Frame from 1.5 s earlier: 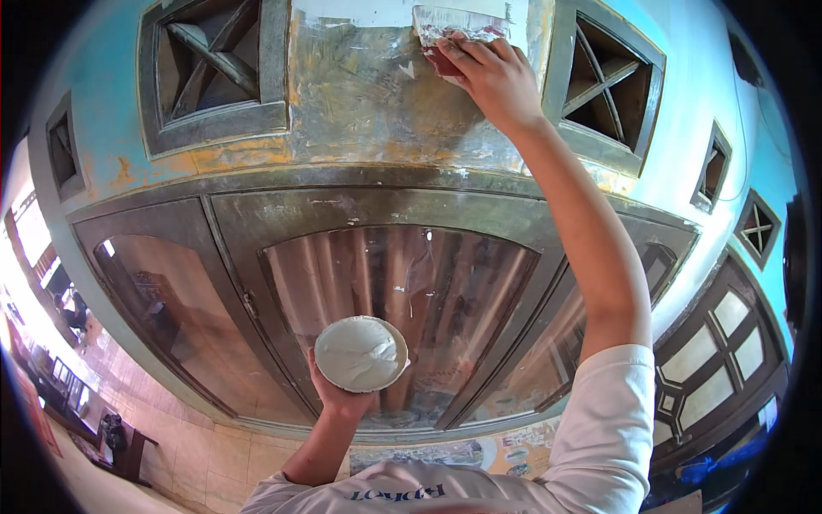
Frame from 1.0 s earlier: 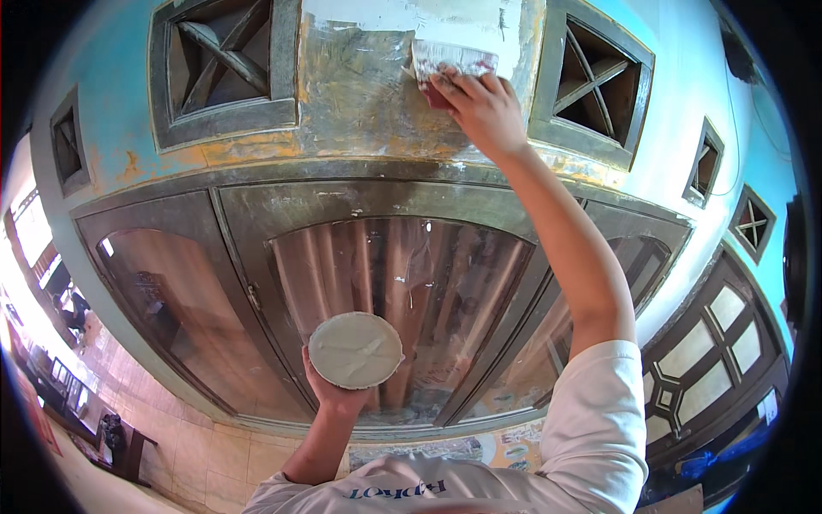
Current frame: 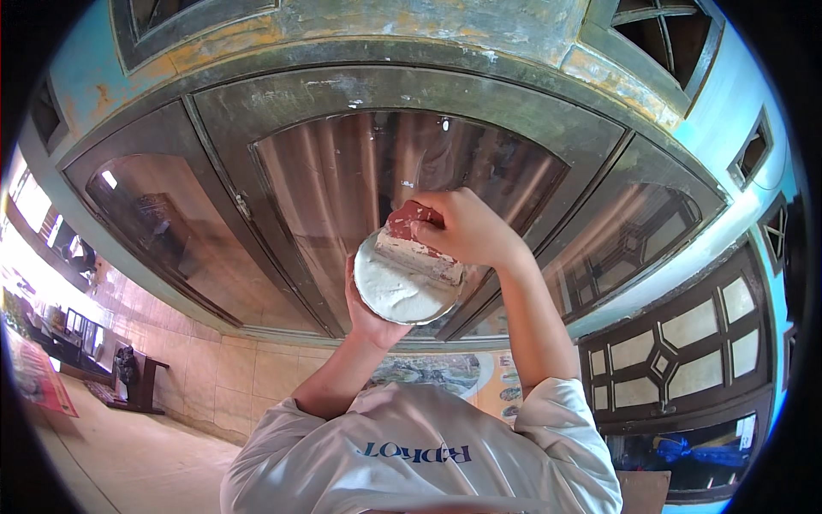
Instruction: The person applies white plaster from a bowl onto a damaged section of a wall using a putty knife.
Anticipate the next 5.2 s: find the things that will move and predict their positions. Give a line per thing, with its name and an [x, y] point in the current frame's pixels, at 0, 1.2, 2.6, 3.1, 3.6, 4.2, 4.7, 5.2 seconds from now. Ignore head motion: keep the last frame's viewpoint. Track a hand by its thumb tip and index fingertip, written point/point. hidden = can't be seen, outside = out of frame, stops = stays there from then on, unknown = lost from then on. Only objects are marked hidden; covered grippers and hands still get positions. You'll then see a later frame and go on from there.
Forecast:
round bowl of white plaster: [403, 281] [394, 233] [422, 206] [394, 215] [386, 226] [376, 233] [368, 239] [359, 237]
red putty knife: [419, 244] [447, 188] [587, 11] outside outside hidden outside hidden
left hand: [353, 255]/[393, 233] [338, 220]/[383, 193] [356, 196]/[402, 171] [330, 210]/[368, 183] [325, 221]/[364, 195] unknown
right hand: [417, 228]/[413, 211] [471, 176]/[461, 163] [614, 24]/[617, 12] unknown

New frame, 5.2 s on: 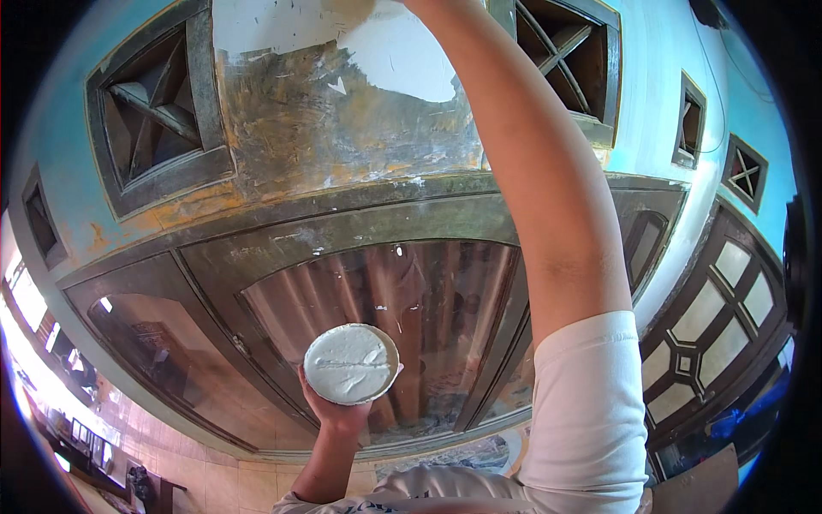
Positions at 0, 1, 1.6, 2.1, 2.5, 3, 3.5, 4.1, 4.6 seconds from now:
round bowl of white plaster: [351, 364] [357, 381] [367, 373] [375, 371] [374, 373] [372, 375] [380, 381] [388, 381] [389, 380]
red putty knife: hidden hidden [472, 1] [431, 23] [432, 15] [433, 3] [431, 10] [436, 26] [441, 41]
left hand: [299, 365]/[330, 341] [302, 384]/[331, 356] [313, 377]/[342, 348] [321, 373]/[349, 347] [320, 376]/[349, 348] [321, 378]/[347, 352] [326, 384]/[353, 359] [333, 384]/[363, 356] [336, 382]/[363, 357]
right hand: outside outside outside [452, 52]/[423, 25] outside [456, 4]/outside [448, 38]/[422, 10] outside [467, 64]/[439, 33]

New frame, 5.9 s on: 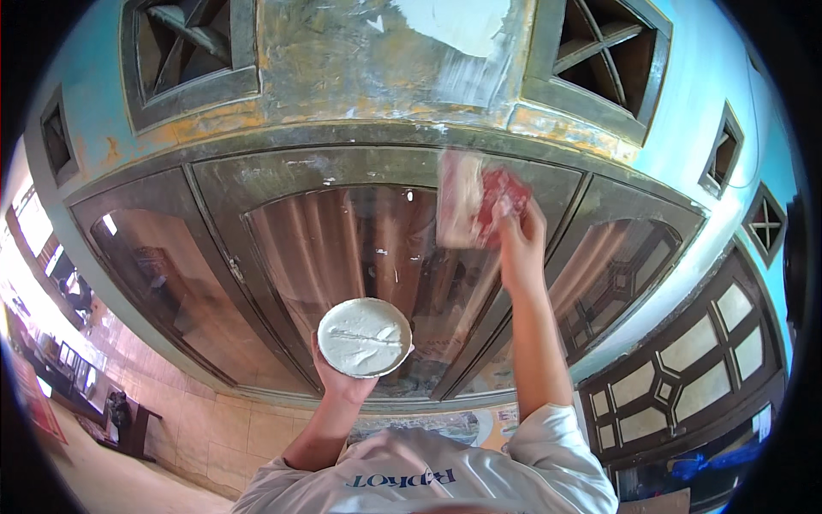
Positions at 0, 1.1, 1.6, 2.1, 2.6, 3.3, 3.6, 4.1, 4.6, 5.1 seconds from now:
round bowl of white plaster: [365, 338] [373, 343] [361, 325] [365, 314] [373, 273] [355, 299] [354, 301] [360, 318] [353, 322] [363, 317]
red putty knife: [479, 200] [378, 319] [392, 286] [420, 269] [460, 186] outside outside outside outside hidden
left hand: [314, 330]/[346, 308] [327, 323]/[363, 305] [314, 311]/[348, 290] [315, 303]/[349, 282] [315, 269]/[352, 243] [301, 296]/[337, 269] [300, 297]/[335, 273] [306, 309]/[344, 286] [297, 318]/[334, 293] [309, 311]/[347, 286]
right hand: [497, 200]/[493, 187] [380, 312]/[382, 299] [413, 272]/[408, 264] [445, 273]/[442, 252] [487, 205]/[495, 179] outside outside outside outside outside

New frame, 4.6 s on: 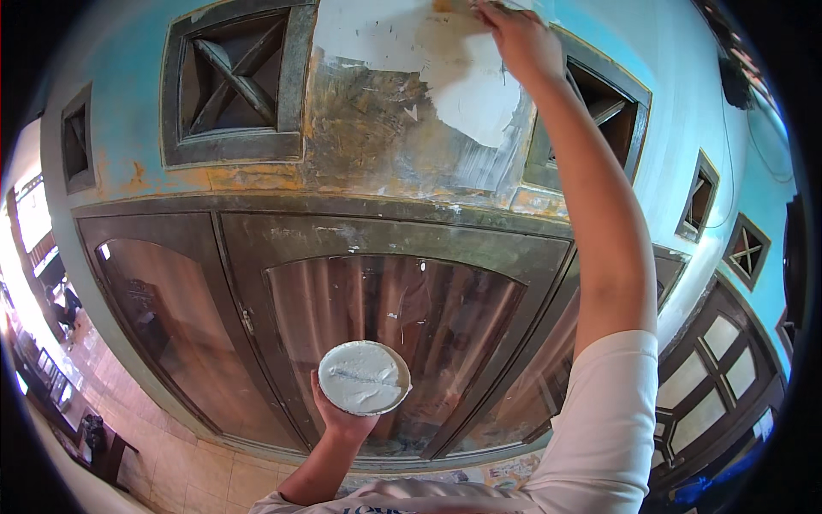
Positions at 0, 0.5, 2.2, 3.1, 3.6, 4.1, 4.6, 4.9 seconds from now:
round bowl of white plaster: [365, 378] [374, 373] [375, 377] [367, 386] [379, 397] [365, 399] [353, 393] [359, 389]
red putty knife: [484, 9] hidden [469, 41] [473, 95] [473, 120] [451, 98] [426, 74] [437, 80]
left hand: [312, 372]/[347, 351] [323, 366]/[360, 345] [327, 368]/[360, 350] [321, 381]/[352, 362] [329, 390]/[361, 371] [316, 396]/[347, 375] [303, 389]/[332, 369] [312, 384]/[338, 365]
right hand: [500, 28]/[483, 4] outside [478, 66]/[454, 44] [495, 11]/outside [474, 150]/[461, 123] outside [448, 89]/[419, 71] [462, 37]/[456, 21]

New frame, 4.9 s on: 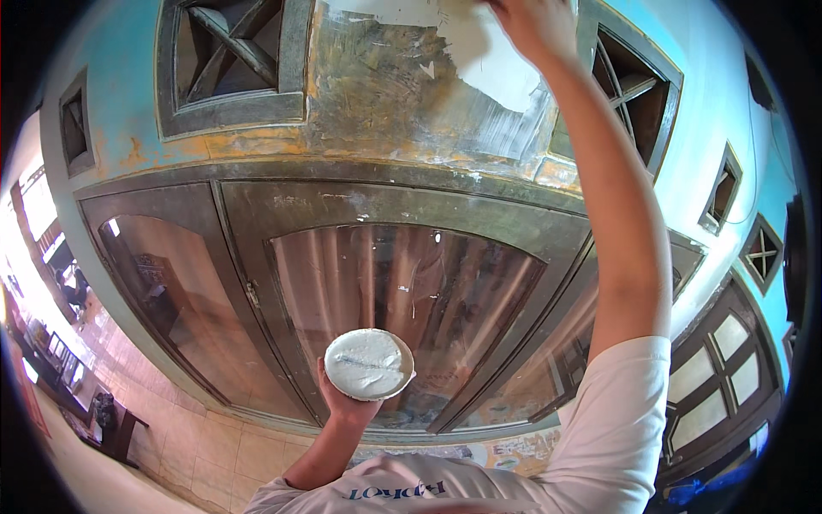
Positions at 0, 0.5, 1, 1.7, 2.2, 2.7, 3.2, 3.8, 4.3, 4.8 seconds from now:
round bowl of white plaster: [369, 365] [374, 362] [365, 369] [393, 381] [394, 377] [412, 371] [420, 370] [400, 368] [403, 356] [411, 344]
red putty knife: [463, 38] [484, 50] [415, 234] [399, 356] [438, 337] [452, 342] [462, 344] [450, 333] [453, 328] [465, 310]
left hand: [320, 358]/[348, 339] [327, 353]/[356, 335] [316, 361]/[347, 341] [347, 362]/[384, 344] [344, 365]/[377, 348] [359, 359]/[396, 341] [369, 360]/[408, 342] [352, 355]/[388, 340] [356, 341]/[390, 327] [361, 333]/[398, 315]
right hand: outside [493, 85]/[466, 55] [439, 258]/[427, 231] [400, 350]/[387, 334] [457, 334]/[456, 325] [472, 348]/[478, 343] [481, 350]/[477, 339] [465, 345]/[460, 339] [470, 340]/[468, 324] [492, 313]/[483, 296]

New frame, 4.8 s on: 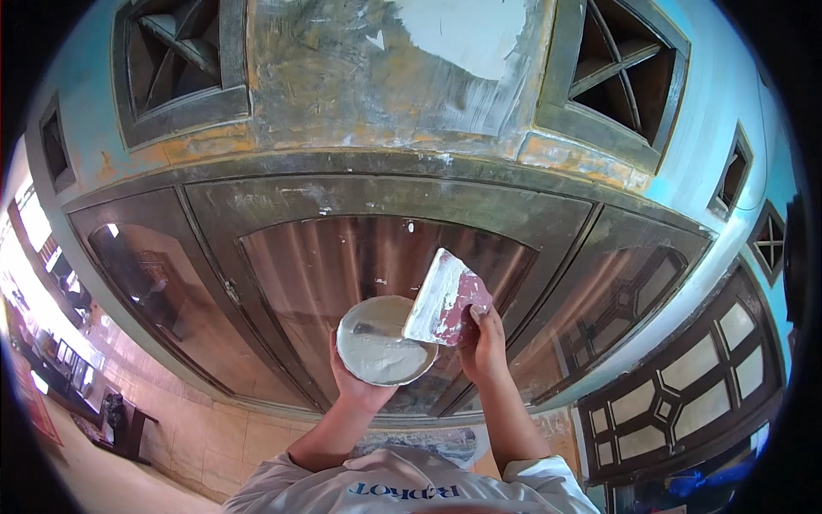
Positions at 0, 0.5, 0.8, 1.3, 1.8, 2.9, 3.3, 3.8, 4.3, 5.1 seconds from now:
round bowl of white plaster: [387, 341] [387, 328] [382, 331] [353, 334] [347, 330] [339, 341] [338, 342] [339, 338] stops
red putty knife: [446, 302] [485, 219] outside outside outside outside outside outside outside hidden
left hand: [334, 330]/[372, 309] [329, 318]/[370, 295] [327, 320]/[366, 297] [298, 329]/[332, 306] [295, 322]/[331, 300] [287, 335]/[320, 313] [286, 335]/[317, 314] [288, 331]/[320, 310] [294, 331]/[328, 310] [295, 330]/[328, 311]
right hand: [475, 305]/[466, 287] [521, 228]/[512, 204] outside outside outside outside outside outside outside unknown

